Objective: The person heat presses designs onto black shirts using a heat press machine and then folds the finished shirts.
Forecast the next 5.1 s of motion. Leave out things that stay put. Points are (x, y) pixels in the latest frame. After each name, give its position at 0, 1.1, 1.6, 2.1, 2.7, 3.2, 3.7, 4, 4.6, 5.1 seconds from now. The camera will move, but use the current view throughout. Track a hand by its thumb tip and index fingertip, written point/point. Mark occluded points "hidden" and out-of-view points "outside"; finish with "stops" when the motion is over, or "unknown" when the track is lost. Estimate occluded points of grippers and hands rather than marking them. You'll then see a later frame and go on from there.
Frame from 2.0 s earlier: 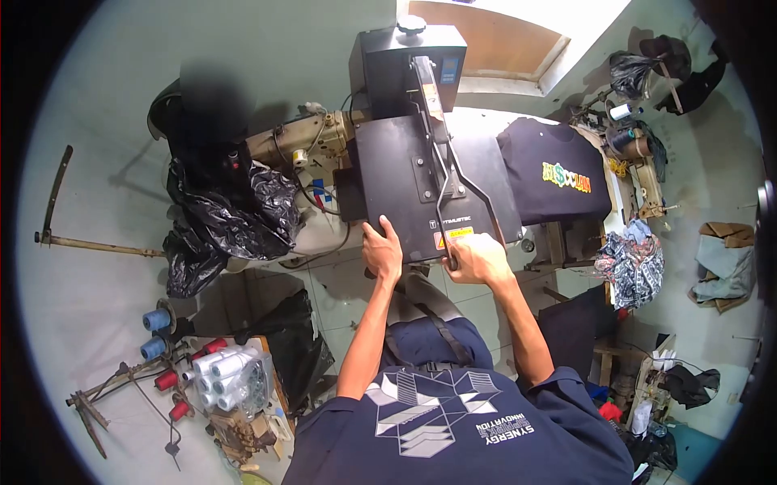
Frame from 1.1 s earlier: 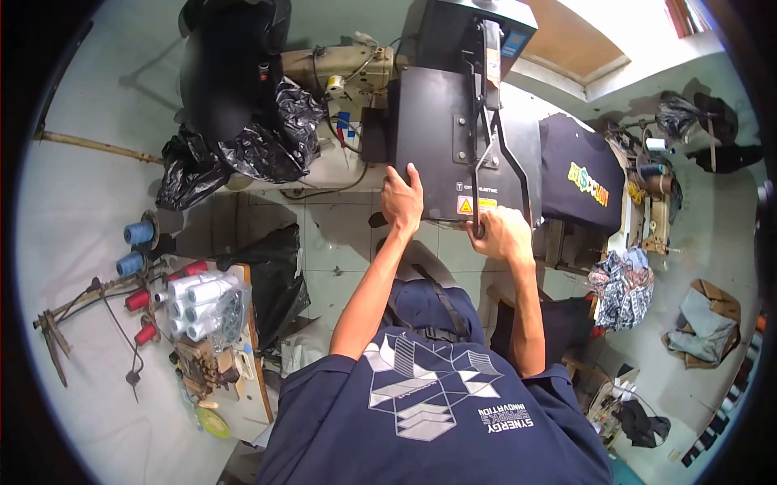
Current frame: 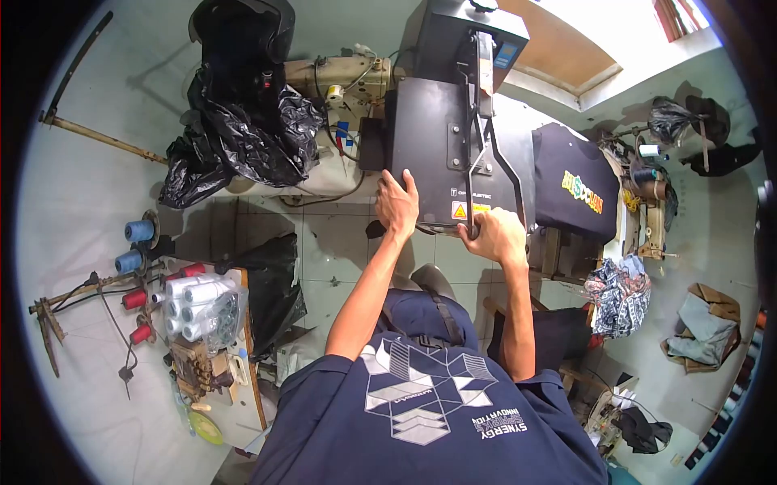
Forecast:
black heat press lid with lever handle: (467, 149) (511, 92) (514, 88) (515, 94) (515, 94) (515, 94) (515, 94) (515, 94) (515, 94) (510, 90)
black shirt with two lines of large yellow lettering: hidden (469, 179) (469, 179) (469, 179) (470, 185) (478, 199) (477, 199) (474, 185) stops
left hand: (407, 171)/(389, 176) (461, 42)/(444, 56) (466, 30)/(456, 38) (400, 204)/(387, 191) (394, 233)/(384, 234) (395, 247)/(385, 248) (392, 251)/(384, 251) (383, 243)/(377, 232) (413, 195)/(390, 195) (412, 195)/(385, 193)
right hand: (460, 225)/(480, 232) outside outside (567, 226)/(569, 224) (517, 232)/(523, 229) (527, 253)/(533, 255) (522, 262)/(528, 265) (517, 279)/(518, 281) (709, 70)/(705, 58) outside

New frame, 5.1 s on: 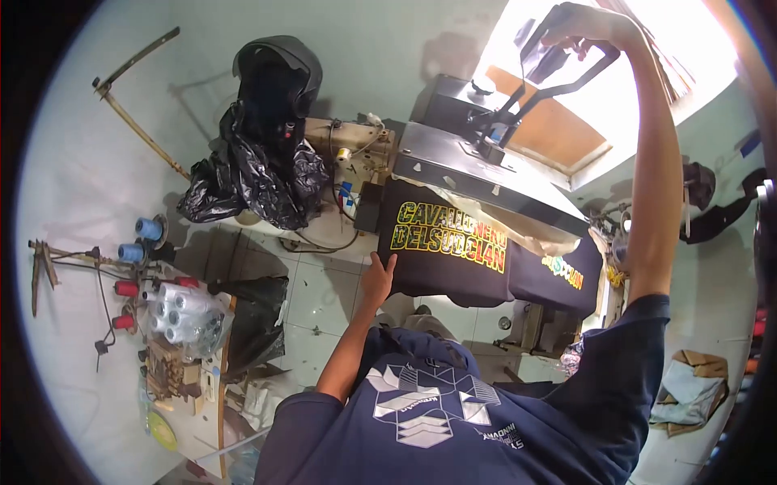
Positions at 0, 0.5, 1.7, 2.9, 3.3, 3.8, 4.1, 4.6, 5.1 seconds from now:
black heat press lid with lever handle: (488, 170) (490, 174) (449, 223) (439, 226) stops
left hand: (395, 257)/(373, 252) (396, 257)/(372, 250) (389, 242)/(385, 252) (393, 237)/(378, 262) (394, 236)/(386, 258) (407, 239)/(401, 222) (404, 239)/(399, 224) (421, 238)/(422, 211) (425, 232)/(423, 205)
right hand: (546, 28)/(552, 16) (533, 25)/(552, 33) (433, 305)/(436, 298) (446, 303)/(447, 300) stops

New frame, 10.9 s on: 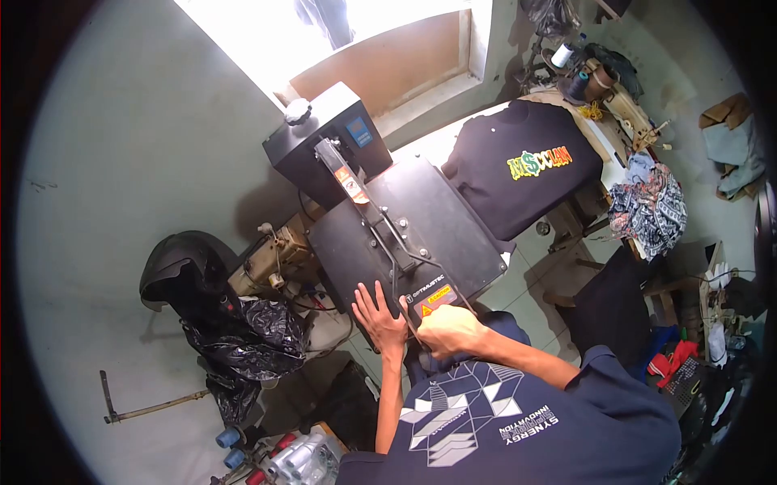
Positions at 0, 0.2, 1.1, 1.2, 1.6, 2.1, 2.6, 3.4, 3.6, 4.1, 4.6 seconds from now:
black heat press lid with lever handle: (399, 244) (401, 243) (408, 240) (409, 240) (409, 240) (406, 238) (401, 248) (359, 274) (354, 263) (340, 264) (310, 297)
right hand: (442, 349)/(443, 337) (444, 349)/(441, 340) (443, 350)/(441, 341) (443, 349)/(441, 341) (445, 351)/(441, 343) (441, 349)/(441, 337) (441, 350)/(440, 340) (268, 194)/(262, 182) (208, 132)/(222, 131) (192, 106)/(151, 96) (293, 247)/(258, 238)

